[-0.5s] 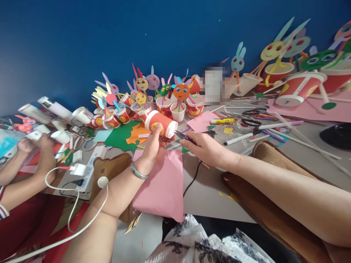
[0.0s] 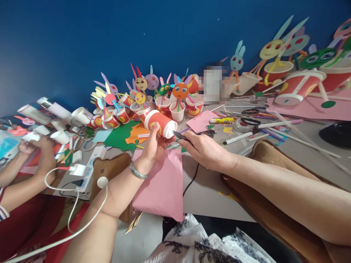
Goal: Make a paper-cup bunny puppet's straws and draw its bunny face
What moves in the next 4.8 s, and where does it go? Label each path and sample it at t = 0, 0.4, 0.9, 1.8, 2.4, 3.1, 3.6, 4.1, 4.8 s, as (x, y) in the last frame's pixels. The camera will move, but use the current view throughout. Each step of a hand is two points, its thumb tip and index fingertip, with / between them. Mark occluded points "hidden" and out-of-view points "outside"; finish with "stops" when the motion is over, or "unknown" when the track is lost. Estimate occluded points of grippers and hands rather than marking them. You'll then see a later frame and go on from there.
red and white paper cup: (161, 124) (163, 125) (165, 126) (164, 128) (164, 129) (165, 127) (157, 126) (164, 129) (169, 136)
small black cutting tool: (182, 137) (182, 136) (183, 138) (184, 139) (183, 141) (185, 140) (182, 139) (187, 129) (183, 135)
left hand: (158, 119)/(165, 123) (159, 121)/(167, 122) (167, 125)/(170, 126) unknown
right hand: (180, 140)/(187, 145) (180, 140)/(187, 145) (180, 140)/(186, 146) (182, 142)/(186, 145) (178, 143)/(185, 150) (181, 141)/(185, 145) (179, 143)/(188, 147) (182, 133)/(193, 138) (179, 140)/(187, 144)

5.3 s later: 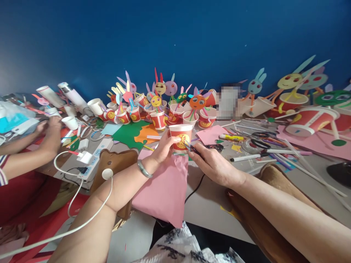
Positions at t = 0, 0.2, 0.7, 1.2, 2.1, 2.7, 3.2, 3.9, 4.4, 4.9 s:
left hand: (180, 137)/(181, 130) (180, 139)/(182, 132) (180, 140)/(181, 134) (182, 141)/(182, 140) (185, 142)/(184, 135) (184, 140)/(181, 137) (178, 138)/(179, 133) (181, 141)/(181, 142) (180, 139)/(181, 138) (182, 140)/(182, 145)
right hand: (189, 151)/(197, 157) (189, 151)/(196, 158) (189, 148)/(197, 163) (191, 146)/(201, 163) (194, 143)/(195, 157) (193, 146)/(197, 160) (188, 152)/(197, 165) (190, 150)/(197, 163) stops

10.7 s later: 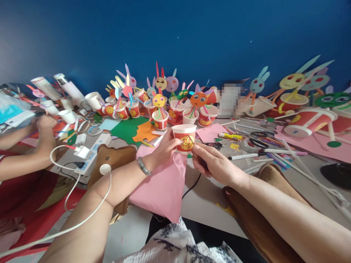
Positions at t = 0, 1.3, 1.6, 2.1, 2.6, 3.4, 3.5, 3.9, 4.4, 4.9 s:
red and white paper cup: (184, 138) (185, 137) (184, 138) (184, 138) (183, 137) (178, 134) (177, 134) (176, 134) (179, 134) (180, 133)
left hand: (181, 140)/(183, 141) (185, 140)/(182, 131) (185, 140)/(181, 127) (188, 138)/(178, 135) (187, 137)/(184, 138) (183, 140)/(179, 140) (182, 141)/(179, 139) (181, 140)/(177, 139) (185, 139)/(182, 141) (186, 139)/(182, 140)
right hand: (192, 144)/(196, 160) (192, 142)/(196, 158) (193, 142)/(195, 156) (192, 142)/(193, 158) (191, 143)/(197, 157) (190, 147)/(193, 155) (189, 148)/(192, 154) (189, 149)/(191, 154) (192, 148)/(194, 149) (192, 148)/(194, 151)

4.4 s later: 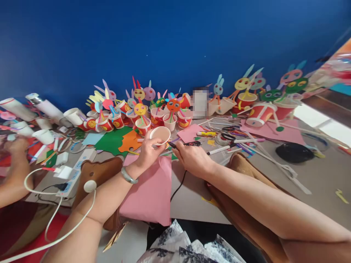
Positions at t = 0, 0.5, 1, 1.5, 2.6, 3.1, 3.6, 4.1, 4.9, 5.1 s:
small black cutting tool: (174, 146) (174, 146) (173, 146) (173, 146) (174, 146) (174, 144) (177, 139) (174, 141) (173, 145) (174, 145)
left hand: (166, 142)/(164, 144) (167, 143)/(164, 144) (167, 143)/(164, 145) (167, 143)/(164, 146) (166, 143)/(164, 144) (159, 136)/(152, 130) (157, 133)/(154, 130) (159, 134)/(157, 125) (163, 142)/(157, 130) (165, 143)/(157, 130)
right hand: (173, 150)/(176, 151) (173, 150)/(176, 152) (173, 149)/(176, 153) (172, 149)/(176, 155) (172, 149)/(178, 154) (171, 146)/(180, 154) (172, 141)/(181, 150) (171, 144)/(180, 153) (171, 144)/(180, 157) (171, 143)/(178, 156)

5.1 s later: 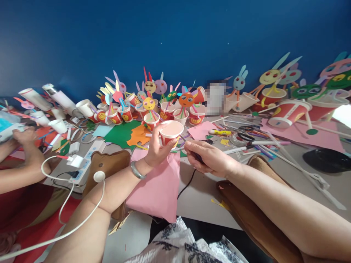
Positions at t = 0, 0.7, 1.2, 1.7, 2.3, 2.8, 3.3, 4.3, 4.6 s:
red and white paper cup: (171, 134) (169, 137) (176, 147) (180, 140) (179, 140) (177, 139) (179, 140) (179, 142) (175, 140)
small black cutting tool: (185, 142) (192, 136) (205, 137) (201, 141) (199, 145) (209, 136) (201, 141) (209, 135) (206, 132)
left hand: (176, 140)/(168, 125) (167, 129)/(164, 123) (179, 143)/(179, 141) (185, 150)/(177, 130) (183, 150)/(181, 132) (182, 147)/(175, 130) (177, 147)/(179, 136) (179, 145)/(181, 134) (176, 141)/(175, 132)
right hand: (183, 141)/(190, 154) (187, 135)/(195, 149) (186, 142)/(201, 142) (187, 144)/(194, 145) (186, 147)/(193, 148) (192, 140)/(192, 139) (191, 146)/(196, 147) (189, 138)/(202, 143) (198, 131)/(196, 142)

